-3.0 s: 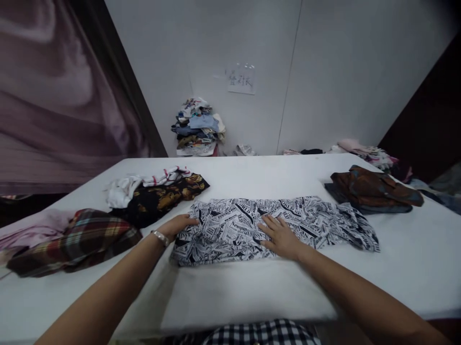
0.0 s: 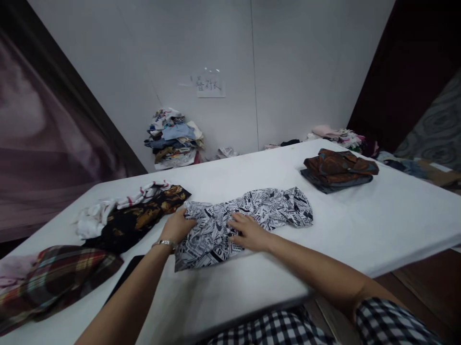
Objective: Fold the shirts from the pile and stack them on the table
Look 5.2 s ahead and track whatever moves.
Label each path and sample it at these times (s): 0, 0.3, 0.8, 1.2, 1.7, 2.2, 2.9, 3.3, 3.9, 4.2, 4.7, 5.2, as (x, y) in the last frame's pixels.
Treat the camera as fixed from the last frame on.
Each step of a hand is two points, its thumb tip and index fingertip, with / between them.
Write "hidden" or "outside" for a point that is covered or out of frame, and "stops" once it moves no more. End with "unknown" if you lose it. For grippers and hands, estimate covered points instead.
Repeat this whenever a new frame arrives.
black and white newspaper-print shirt: (241, 222) (263, 215) (263, 213) (262, 214) (261, 217) (259, 214) (244, 222) (246, 228) (246, 229) (243, 228) (245, 226) (247, 221)
left hand: (195, 220)/(193, 216) (250, 194)/(241, 186) (250, 221)/(248, 208) (248, 222)/(246, 210) (256, 196)/(250, 184) (263, 192)/(258, 193) (227, 242)/(227, 238) (220, 213)/(219, 218) (219, 222)/(217, 222) (237, 252)/(237, 245) (244, 246)/(243, 247) (232, 236)/(238, 233)
right hand: (230, 240)/(226, 224) (262, 202)/(254, 200) (270, 213)/(272, 195) (264, 215)/(264, 201) (282, 230)/(284, 231) (269, 213)/(273, 216) (269, 234)/(264, 236) (276, 213)/(277, 205) (273, 216)/(272, 201) (269, 248)/(259, 240) (267, 250)/(261, 253) (278, 241)/(279, 243)

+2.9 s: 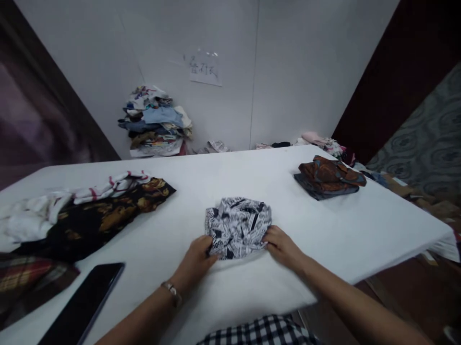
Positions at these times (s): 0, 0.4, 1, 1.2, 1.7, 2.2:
left hand: (218, 250)/(217, 245) (212, 217)/(209, 222) (210, 228)/(207, 226) (230, 263)/(229, 255) (238, 255)/(236, 256) (223, 243)/(229, 239)
right hand: (264, 242)/(258, 243) (272, 219)/(272, 211) (268, 222)/(268, 206) (265, 259)/(255, 250) (261, 260)/(255, 263) (275, 251)/(273, 252)

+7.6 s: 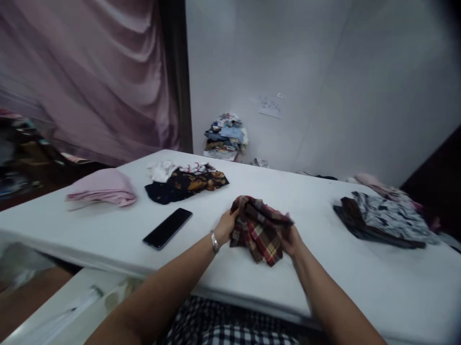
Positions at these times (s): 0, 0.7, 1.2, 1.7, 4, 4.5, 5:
red and brown plaid shirt: (259, 228) (246, 214) (247, 217) (243, 198) (258, 235) (258, 186) (257, 171)
left hand: (242, 205)/(244, 207) (238, 209)/(230, 202) (233, 223)/(234, 206) (208, 188)/(215, 168) (212, 244)/(204, 239) (171, 160)/(162, 159) (260, 96)/(256, 100)
right hand: (282, 212)/(272, 210) (265, 234)/(262, 219) (274, 216)/(272, 213) (287, 184)/(288, 177) (250, 180)/(248, 182) (345, 118)/(342, 120) (352, 169)/(346, 168)

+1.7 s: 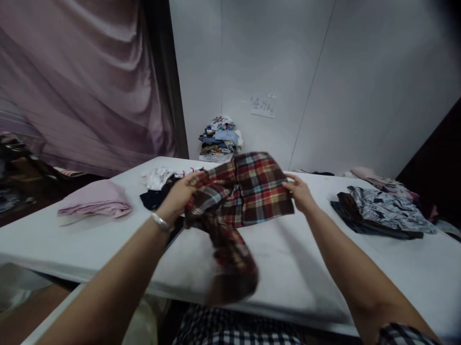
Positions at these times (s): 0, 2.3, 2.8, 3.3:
red and brown plaid shirt: (238, 201) (256, 238) (251, 189) (251, 173)
left hand: (201, 194)/(207, 174) (209, 251)/(201, 246) (161, 168)/(152, 168) (249, 99)/(245, 103)
right hand: (281, 185)/(282, 177) (245, 182)/(244, 184) (332, 116)/(329, 118) (342, 166)/(337, 165)

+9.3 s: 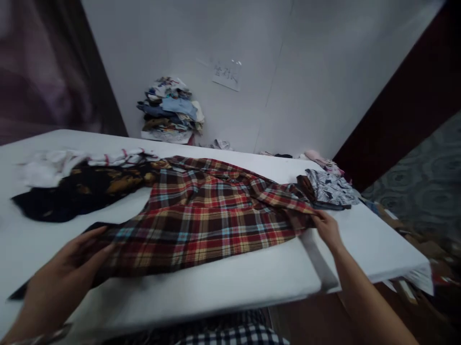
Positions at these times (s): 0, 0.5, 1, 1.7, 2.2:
red and brown plaid shirt: (209, 216) (228, 215) (221, 213) (209, 212) (207, 211)

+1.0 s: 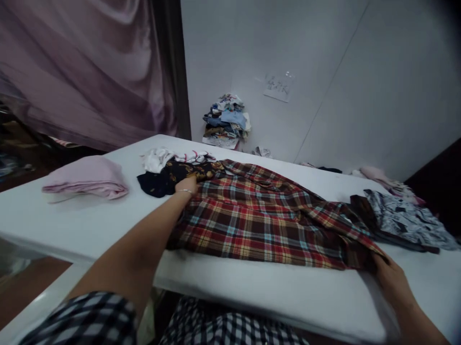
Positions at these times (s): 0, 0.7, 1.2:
red and brown plaid shirt: (263, 216) (256, 212) (254, 210)
left hand: (203, 185)/(199, 185) (250, 216)/(247, 209) (253, 210)/(254, 221)
right hand: (370, 251)/(367, 245) (378, 204)/(373, 191) (360, 242)/(358, 224)

